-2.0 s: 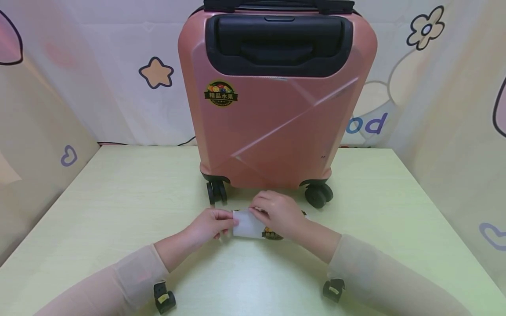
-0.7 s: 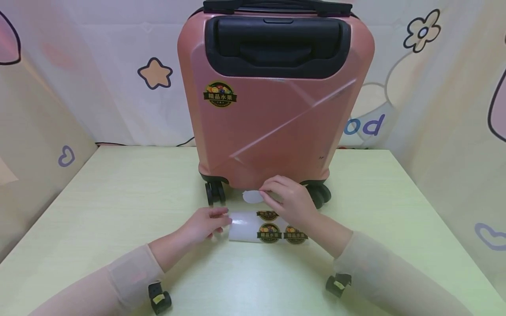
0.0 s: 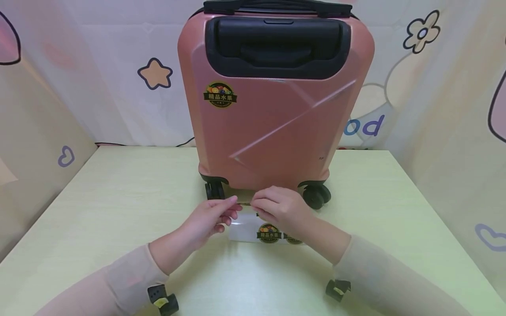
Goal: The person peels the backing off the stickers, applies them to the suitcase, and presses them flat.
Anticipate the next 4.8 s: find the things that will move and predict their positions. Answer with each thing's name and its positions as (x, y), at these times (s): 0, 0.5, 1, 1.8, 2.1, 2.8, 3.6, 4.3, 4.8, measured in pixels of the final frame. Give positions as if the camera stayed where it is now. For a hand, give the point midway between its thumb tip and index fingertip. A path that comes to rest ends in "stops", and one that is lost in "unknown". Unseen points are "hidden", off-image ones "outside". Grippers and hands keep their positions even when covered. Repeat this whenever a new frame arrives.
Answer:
round black and gold fruit sticker: (245, 204) (243, 195) (245, 195) (244, 187) (253, 170) (261, 145) (269, 125) (271, 112) (272, 102)
left hand: (244, 203) (238, 200) (240, 198) (233, 184) (226, 168) (226, 127) (244, 99) (265, 99) (266, 96)
right hand: (254, 204) (256, 199) (260, 196) (261, 190) (269, 177) (279, 153) (286, 134) (289, 121) (289, 112)

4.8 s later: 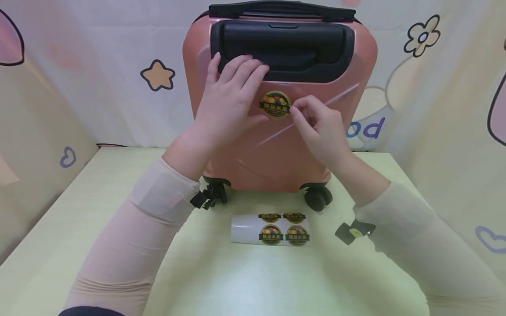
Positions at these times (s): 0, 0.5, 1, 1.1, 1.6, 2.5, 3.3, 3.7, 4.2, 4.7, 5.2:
left hand: (270, 99) (269, 96) (269, 93) (269, 92) (267, 89) stops
right hand: (293, 114) (291, 113) (291, 113) (291, 113) (291, 113) (295, 113) (258, 142) (259, 137) (264, 137) (273, 135) (288, 131)

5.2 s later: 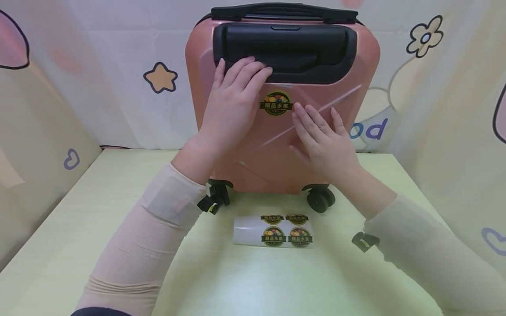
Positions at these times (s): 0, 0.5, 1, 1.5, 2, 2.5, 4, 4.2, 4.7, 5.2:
right hand: (290, 132) (267, 138) (266, 136) (276, 131) (285, 128) (280, 132) (284, 121) (277, 125) (262, 129) unknown

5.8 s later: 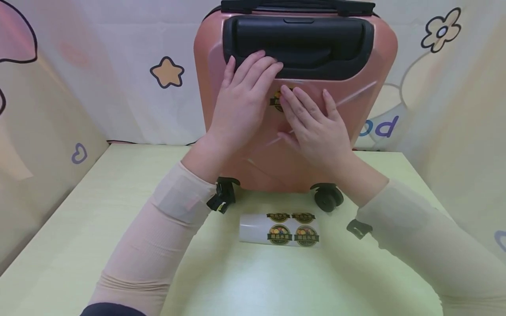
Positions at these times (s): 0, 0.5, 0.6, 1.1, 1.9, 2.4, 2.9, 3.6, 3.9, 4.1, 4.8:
right hand: (281, 119) (286, 120) (286, 122) (286, 132) (292, 157) (291, 170) (288, 186) (287, 207) (288, 214) (288, 218) (287, 225)

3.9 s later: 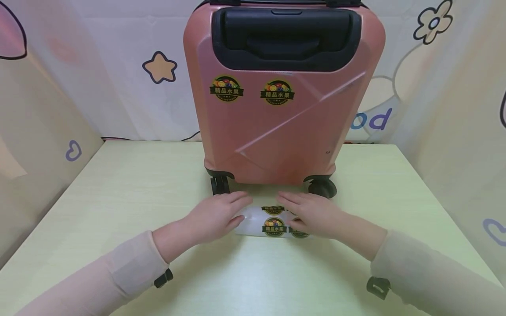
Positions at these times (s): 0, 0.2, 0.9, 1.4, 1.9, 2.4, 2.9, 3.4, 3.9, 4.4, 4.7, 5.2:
white sticker backing sheet: (273, 221) (273, 221) (273, 221) (273, 220) (272, 218) (270, 210) (265, 204) (261, 210) stops
round black and gold fruit sticker: (274, 227) (274, 227) (274, 227) (274, 226) (273, 224) (270, 209) (267, 204) stops
left hand: (251, 206) (251, 211) (257, 227) (261, 235) (264, 242) (263, 224) (260, 210) (264, 206) (266, 206) stops
right hand: (282, 208) (282, 212) (281, 219) (281, 220) (281, 217) (281, 206) (277, 203) (269, 206) (270, 208) (270, 207) (270, 208) (274, 204)

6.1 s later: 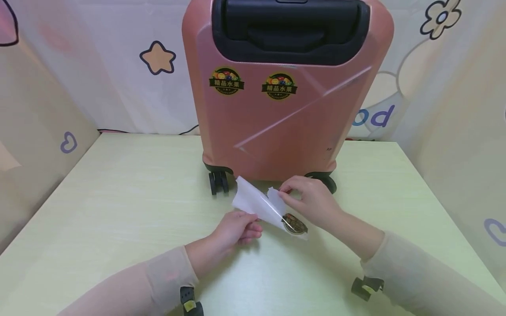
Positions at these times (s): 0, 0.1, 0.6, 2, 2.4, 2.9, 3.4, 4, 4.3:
white sticker backing sheet: (269, 212) (271, 218) (271, 226) stops
round black and gold fruit sticker: (276, 198) (273, 198) (272, 200) (262, 178) (260, 170) (253, 158) (252, 129) (250, 118) (249, 117)
left hand: (261, 214) (259, 216) (256, 216) (256, 182) (252, 176) (244, 163) (212, 117) (215, 105) (217, 103)
right hand: (280, 193) (280, 193) (277, 194) (263, 187) (274, 171) (270, 164) (270, 139) (265, 129) (264, 128)

